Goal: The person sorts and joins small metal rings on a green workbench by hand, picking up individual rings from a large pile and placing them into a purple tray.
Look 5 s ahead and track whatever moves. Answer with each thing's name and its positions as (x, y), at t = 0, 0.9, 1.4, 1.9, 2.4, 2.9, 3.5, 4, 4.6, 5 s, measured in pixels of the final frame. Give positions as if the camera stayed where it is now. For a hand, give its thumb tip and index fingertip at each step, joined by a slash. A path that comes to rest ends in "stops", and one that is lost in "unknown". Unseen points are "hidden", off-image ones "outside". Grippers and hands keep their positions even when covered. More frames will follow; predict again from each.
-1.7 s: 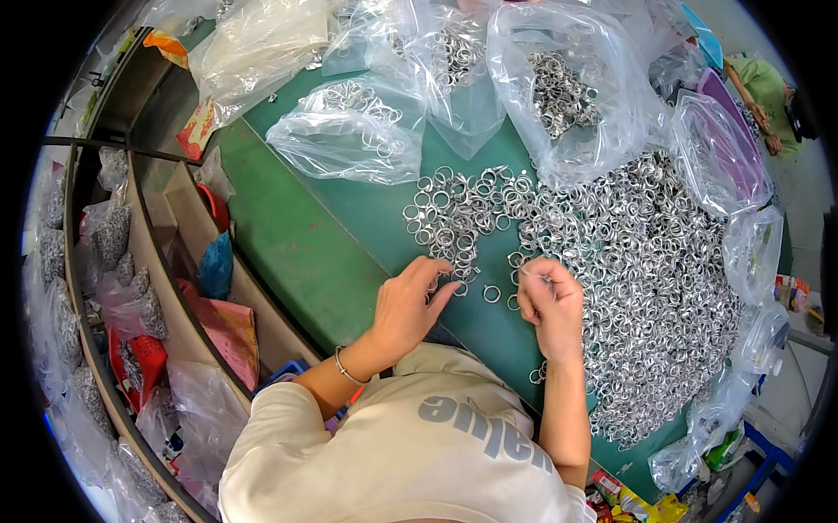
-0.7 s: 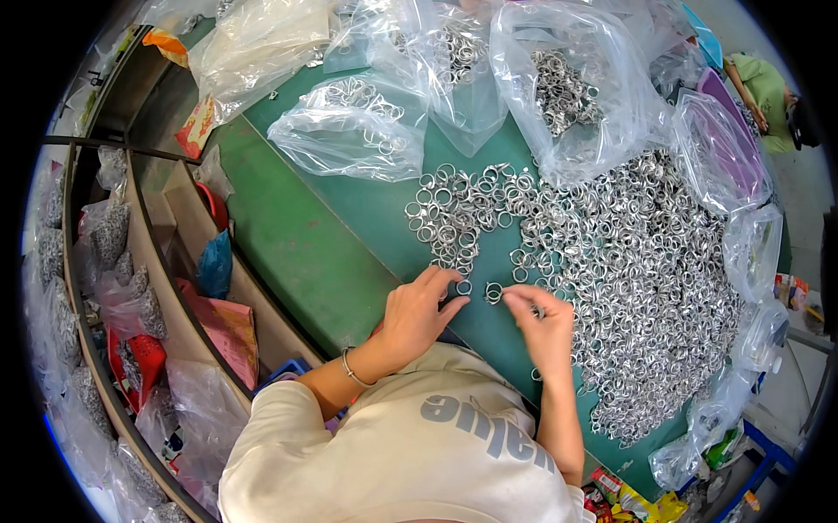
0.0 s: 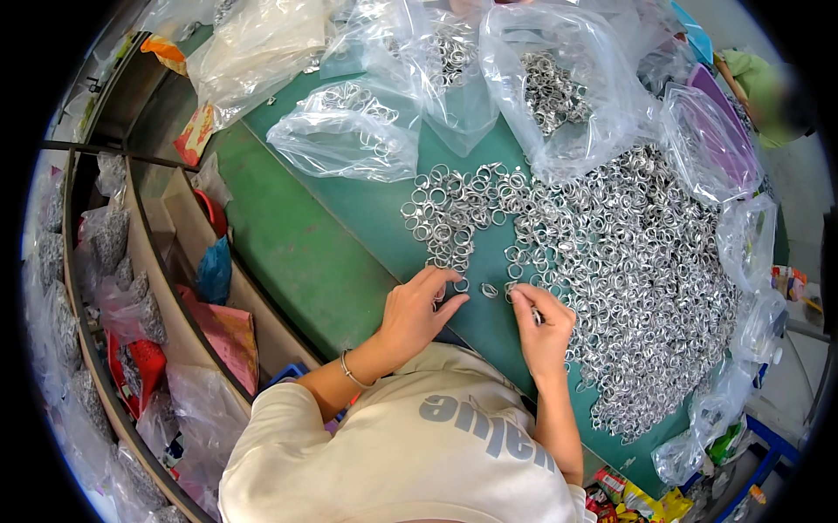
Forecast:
handful of silver rings: hidden hidden hidden hidden hidden (536, 324) (549, 304) (580, 322) (673, 253) hidden
left hand: (463, 299)/(458, 279) (464, 298)/(462, 281) (506, 265)/(508, 254) (502, 265)/(502, 257) (500, 259)/(501, 245) (530, 276)/(551, 288) (552, 270)/(574, 271) (575, 295)/(587, 303) (689, 236)/(691, 241) (773, 228)/(765, 215)
right hand: (514, 290)/(518, 287) (540, 266)/(543, 260) (525, 266)/(528, 262) (521, 270)/(525, 266) (551, 274)/(542, 269) (533, 298)/(529, 299) (620, 342)/(636, 316) (592, 325)/(612, 307) (617, 348)/(632, 341) (619, 360)/(633, 350)

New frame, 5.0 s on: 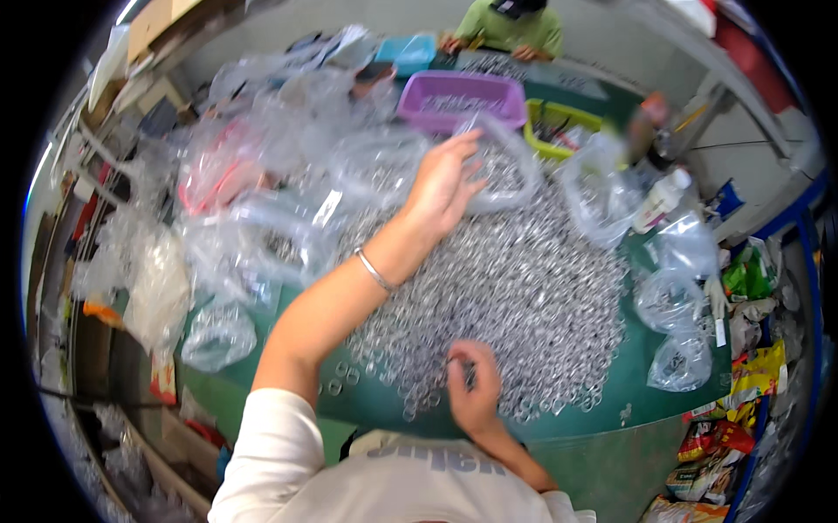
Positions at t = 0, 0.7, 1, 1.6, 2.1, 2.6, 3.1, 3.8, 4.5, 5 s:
loose cluster of silver rings: (298, 345) (297, 345) (344, 338) hidden hidden hidden hidden hidden hidden hidden
left hand: (473, 137)/(479, 133) (332, 373)/(295, 349) (388, 375)/(365, 344) (294, 352)/(278, 334) (370, 362)/(356, 332) (325, 343)/(320, 321) (330, 352)/(330, 337) (294, 359)/(291, 345) (314, 363)/(316, 351) (288, 356)/(284, 350)
right hand: (453, 364)/(454, 349) (394, 415)/(382, 381) (408, 371)/(407, 351) (327, 352)/(311, 321) (376, 346)/(370, 330) (357, 370)/(340, 337) (393, 344)/(390, 334) (350, 367)/(345, 355) (347, 367)/(342, 354) (334, 376)/(331, 367)

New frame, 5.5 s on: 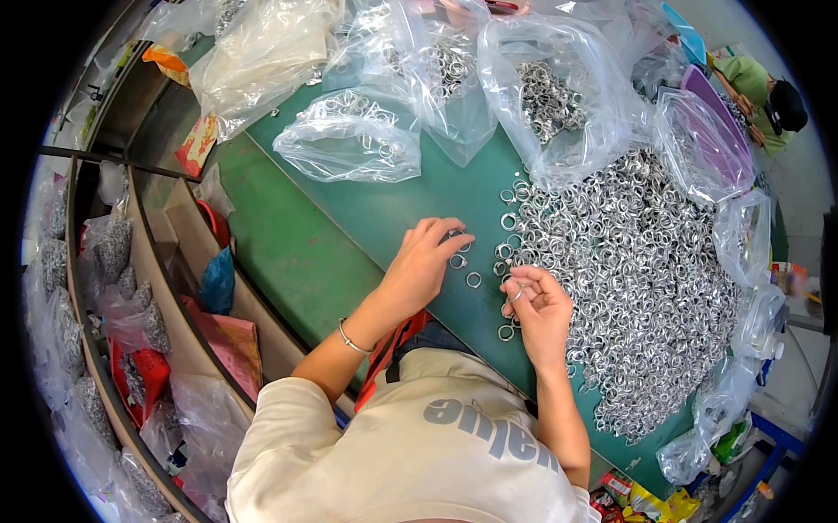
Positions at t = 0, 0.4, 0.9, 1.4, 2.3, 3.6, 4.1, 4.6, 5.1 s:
silver ring: hidden hidden hidden hidden hidden (500, 226) (515, 262) (515, 284) (452, 240)
left hand: (438, 260)/(470, 236) (455, 287)/(474, 251) (464, 280)/(474, 261) (465, 258)/(475, 254) (478, 263)/(493, 249) (494, 226)/(497, 217) (510, 259)/(517, 251) (512, 280)/(521, 272) (451, 240)/(457, 227)
right hand: (508, 283)/(507, 276) (500, 306)/(506, 287) (530, 293)/(528, 276) (521, 300)/(528, 293) (516, 274)/(524, 267) (548, 266)/(556, 251) (519, 277)/(523, 271) (536, 271)/(533, 269) (537, 297)/(553, 281)

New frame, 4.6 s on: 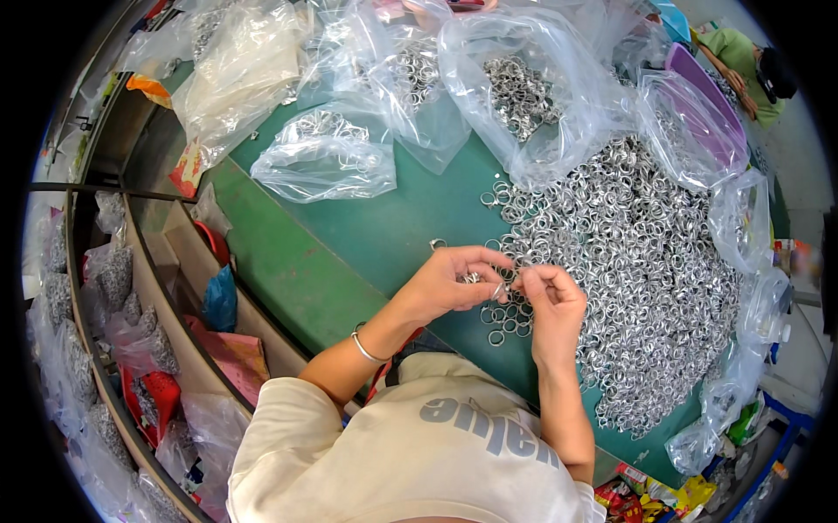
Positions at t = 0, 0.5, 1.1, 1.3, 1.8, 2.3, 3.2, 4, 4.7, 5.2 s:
silver ring with a setting: (437, 246) (438, 247) (436, 232) (416, 219) (421, 226) (416, 207) stops
silver ring: (499, 290) (434, 250) (433, 234) (412, 222) (416, 230) (404, 216) stops
small bunch of silver rings: hidden hidden hidden hidden hidden hidden hidden (491, 290) (442, 253) (421, 222)
left hand: (496, 286)/(506, 277) (435, 249)/(439, 236) (436, 239)/(436, 222) (417, 221)/(416, 214) (414, 224)/(422, 222) (392, 214)/(395, 204) (490, 273)/(495, 243) (485, 253)/(517, 253) (452, 267)/(472, 231) (412, 238)/(430, 202)
right hand: (521, 274)/(519, 273) (526, 299)/(542, 282) (544, 302)/(560, 280) (564, 298)/(578, 278) (559, 305)/(574, 277) (571, 311)/(570, 285) (568, 292)/(571, 281) (543, 324)/(554, 277) (534, 314)/(529, 291) (534, 315)/(529, 293)

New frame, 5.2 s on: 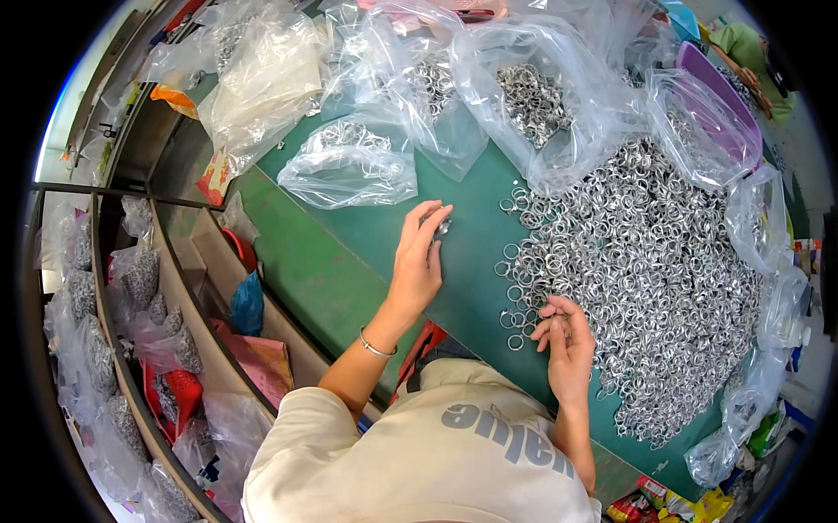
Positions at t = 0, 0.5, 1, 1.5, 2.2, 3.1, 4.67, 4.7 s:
small bunch of silver rings: (443, 228) (431, 228) (418, 228) stops
left hand: (435, 244)/(451, 208) (456, 225)/(452, 199) (489, 276)/(496, 252) (493, 270)/(496, 259) (505, 287)/(516, 286) (551, 286)/(563, 274) (545, 255)/(551, 242) (545, 255)/(551, 243)
right hand: (553, 320)/(548, 298) (557, 322)/(552, 302) (552, 275)/(565, 260) (602, 299)/(610, 277) (571, 326)/(583, 303) (621, 327)/(613, 318) (557, 263)/(565, 267) (557, 265)/(565, 268)

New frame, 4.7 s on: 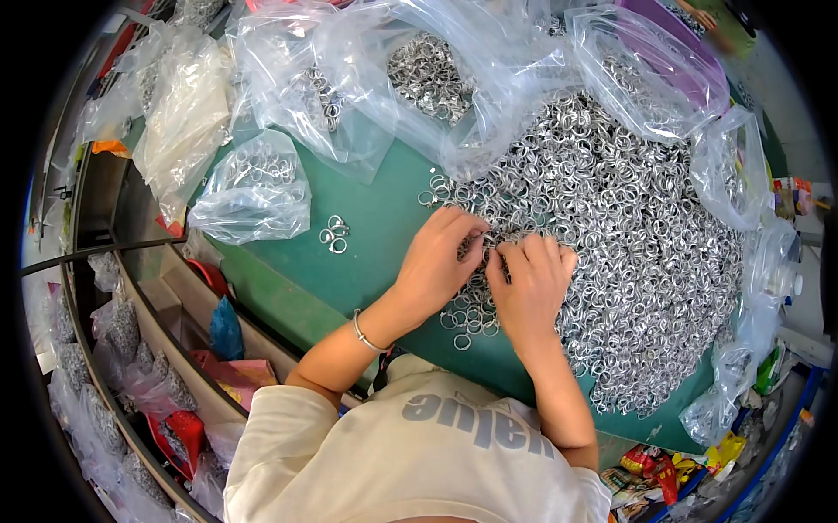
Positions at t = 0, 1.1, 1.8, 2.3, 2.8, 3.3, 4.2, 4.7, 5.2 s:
silver ring: hidden hidden hidden (531, 230) (542, 267) (520, 278) hidden hidden hidden
silver ring: hidden hidden hidden (513, 220) (492, 247) (478, 250) hidden hidden hidden
silver ring with a broad flat face: hidden hidden hidden hidden hidden hidden (522, 232) (557, 293) (632, 377)
left hand: (480, 243)/(484, 230) (471, 256)/(481, 237) (462, 240)/(478, 232) (507, 223)/(514, 203) (490, 247)/(509, 247) (477, 249)/(501, 249) (479, 229)/(480, 219) (540, 305)/(540, 291) (601, 406)/(615, 398)
right hand: (495, 252)/(504, 255) (576, 270)/(574, 273) (532, 260)/(540, 255) (537, 240)/(540, 234) (557, 264)/(542, 265) (525, 288)/(529, 280) (530, 231)/(531, 228) (570, 283)/(561, 289) (637, 385)/(632, 382)

